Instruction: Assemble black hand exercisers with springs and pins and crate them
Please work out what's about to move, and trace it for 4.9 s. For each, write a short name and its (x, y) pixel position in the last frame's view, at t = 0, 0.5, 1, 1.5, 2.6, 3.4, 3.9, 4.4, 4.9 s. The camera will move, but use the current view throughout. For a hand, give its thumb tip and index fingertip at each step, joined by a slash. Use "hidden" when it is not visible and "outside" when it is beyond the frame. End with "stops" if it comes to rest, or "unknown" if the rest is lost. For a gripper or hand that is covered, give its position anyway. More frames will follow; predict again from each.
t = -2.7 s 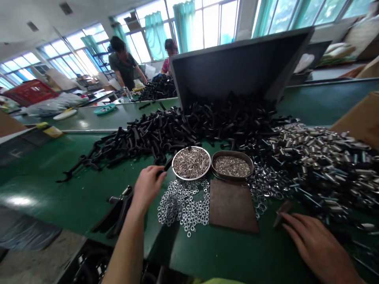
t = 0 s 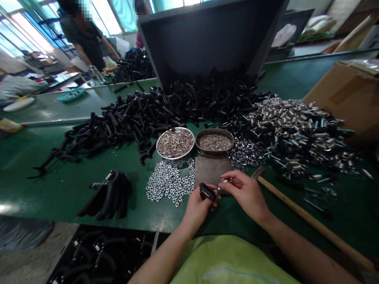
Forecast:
black plastic handle: (207, 193) (216, 198) (210, 198) (216, 197) (203, 191) (205, 190) (204, 184) (205, 182) (209, 183)
silver coil spring: (223, 184) (224, 180) (217, 180) (217, 178) (198, 171) (200, 170) (200, 168) (208, 171) (215, 171)
black-knobbed adjusting screw: hidden hidden hidden hidden (257, 140) (213, 183) (211, 182) (210, 181) (212, 183)
left hand: (218, 193)/(216, 190) (234, 196)/(227, 193) (219, 191)/(218, 193) (214, 176)/(222, 191) (200, 173)/(202, 180) (204, 176)/(206, 182) (204, 174)/(205, 177) (215, 187)/(204, 176) (217, 193)/(209, 177)
right hand: (219, 183)/(221, 179) (219, 181)/(219, 179) (226, 160)/(225, 162) (217, 179)/(215, 180) (256, 143)/(254, 138) (215, 181)/(210, 176) (213, 180)/(211, 175) (201, 156)/(200, 158) (183, 142)/(182, 144)

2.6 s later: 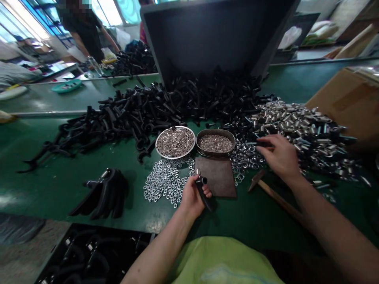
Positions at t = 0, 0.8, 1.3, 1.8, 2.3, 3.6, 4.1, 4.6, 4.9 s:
black plastic handle: (203, 194) (205, 193) (204, 186) (205, 184) (209, 185) (210, 187) (208, 184) (208, 194) (209, 193)
silver coil spring: (198, 173) (201, 172) (201, 170) (208, 172) (215, 173) (216, 174) (215, 173) (210, 170) (211, 169)
black-knobbed adjusting screw: (259, 144) (214, 186) (212, 185) (210, 183) (212, 186) (213, 186) (212, 184) (202, 178) (203, 178)
left hand: (200, 175)/(203, 182) (204, 178)/(206, 185) (205, 177)/(205, 179) (215, 190)/(204, 178) (216, 195)/(209, 178) (216, 195)/(212, 175) (217, 191)/(210, 173) (198, 172)/(208, 178) (200, 173)/(209, 178)
right hand: (258, 146)/(257, 141) (217, 185)/(211, 179) (214, 183)/(212, 178) (202, 157)/(200, 159) (183, 142)/(182, 144) (220, 150)/(219, 152) (221, 143)/(220, 144) (214, 177)/(215, 178) (215, 177)/(216, 179)

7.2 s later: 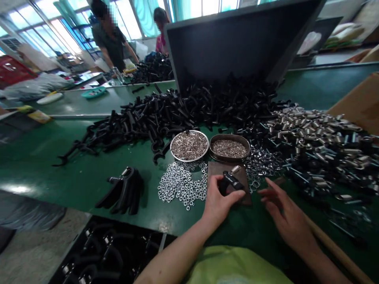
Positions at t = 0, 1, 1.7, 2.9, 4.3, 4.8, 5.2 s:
black plastic handle: (225, 185) (240, 205) (243, 215) (235, 214) (230, 206) stops
black hooked handle: hidden (181, 164) (223, 191) (215, 197) stops
silver coil spring: (235, 170) (237, 183) (244, 182) (229, 185) (224, 181) stops
black-knobbed adjusting screw: (236, 184) (249, 193) (257, 203) hidden (235, 190) stops
left hand: (243, 194)/(228, 181) (183, 163)/(180, 162) (250, 207)/(237, 190) (237, 206)/(218, 177) (190, 148)/(190, 147) (218, 183)/(216, 186) (218, 184)/(221, 184)
right hand: (265, 199)/(263, 182) (240, 189)/(234, 187) (245, 193)/(240, 194) (226, 188)/(227, 194) (205, 146)/(201, 143) (223, 170)/(223, 174) (224, 177)/(222, 176)

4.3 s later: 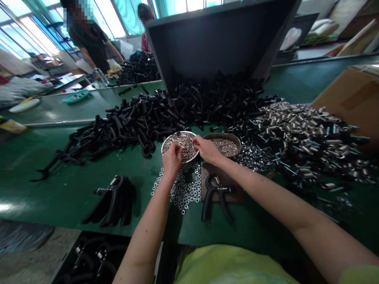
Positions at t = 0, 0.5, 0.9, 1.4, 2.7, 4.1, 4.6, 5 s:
wooden-handled hammer: (303, 216) (303, 216) (303, 216) (299, 209) (268, 215) hidden hidden (279, 190)
black plastic handle: (224, 205) (224, 205) (225, 206) (225, 205) (225, 206) (210, 195) stops
black hooked handle: (208, 197) (207, 199) (208, 200) (208, 195) (208, 191) (227, 198) stops
black-knobbed adjusting screw: (229, 189) (229, 189) (229, 190) (229, 190) hidden hidden (210, 182) (210, 182)
left hand: (181, 150)/(182, 148) (211, 184)/(210, 187) (211, 185)/(214, 184) (214, 187)/(216, 186) (213, 195)/(209, 184) (222, 159)/(222, 158) (224, 148)/(224, 148) (223, 147)/(220, 147)
right hand: (196, 147)/(192, 144) (215, 169)/(216, 174) (217, 176)/(215, 175) (280, 198)/(285, 198) (247, 203)/(235, 192) (229, 145)/(230, 144) (236, 159)/(235, 158) (226, 174)/(225, 176)

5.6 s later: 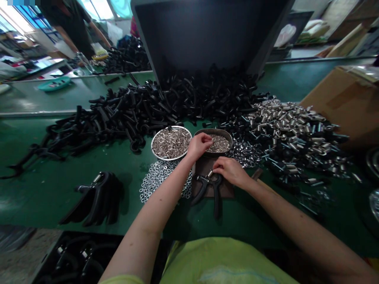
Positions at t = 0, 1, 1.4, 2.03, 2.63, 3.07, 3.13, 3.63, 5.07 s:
wooden-handled hammer: (265, 185) (286, 204) (270, 183) (251, 190) (260, 206) (261, 188) (270, 194) stops
black plastic handle: (200, 192) (200, 192) (200, 195) (202, 190) (203, 189) (201, 186) (197, 185) (74, 206) (80, 226)
black hooked handle: (217, 194) (218, 193) (219, 192) (220, 191) (220, 193) (216, 190) (212, 191) (91, 199) (94, 207)
stack of black hand exercisers: (97, 200) (97, 200) (97, 200) (97, 200) (97, 200) (97, 200) (97, 200) (97, 200) (89, 201)
silver coil spring: (210, 174) (212, 173) (211, 174) (211, 174) (210, 174) (208, 172) (204, 172) (88, 179) (89, 213)
black-knobbed adjusting screw: (200, 178) hidden hidden hidden (199, 178) (197, 176) (192, 176) hidden hidden
left hand: (212, 143)/(212, 140) (213, 183)/(213, 173) (215, 182)/(211, 174) (214, 182)/(209, 175) (206, 193)/(202, 192) (204, 191)/(202, 189) (198, 189)/(196, 188) (75, 200)/(76, 198) (111, 218)/(114, 207)
right hand: (214, 169)/(213, 171) (269, 196)/(273, 191) (263, 178)/(253, 166) (235, 179)/(227, 170) (245, 190)/(233, 175) (249, 181)/(243, 168) (259, 188)/(254, 173) (199, 189)/(197, 179) (74, 226)/(94, 176)

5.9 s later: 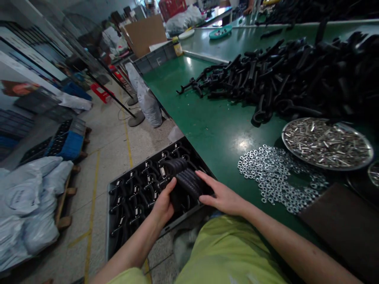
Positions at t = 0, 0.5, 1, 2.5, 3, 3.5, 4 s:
black hooked handle: (189, 181) (181, 194) (178, 192) hidden hidden hidden hidden
stack of black hand exercisers: (185, 181) (179, 201) (175, 197) hidden hidden hidden hidden
black plastic handle: hidden hidden hidden hidden hidden outside (284, 175)
left hand: (178, 178)/(183, 177) (175, 186)/(185, 192) (175, 185)/(181, 190) unknown
right hand: (199, 198)/(196, 171) (187, 213)/(188, 187) (184, 210)/(184, 191) outside outside unknown

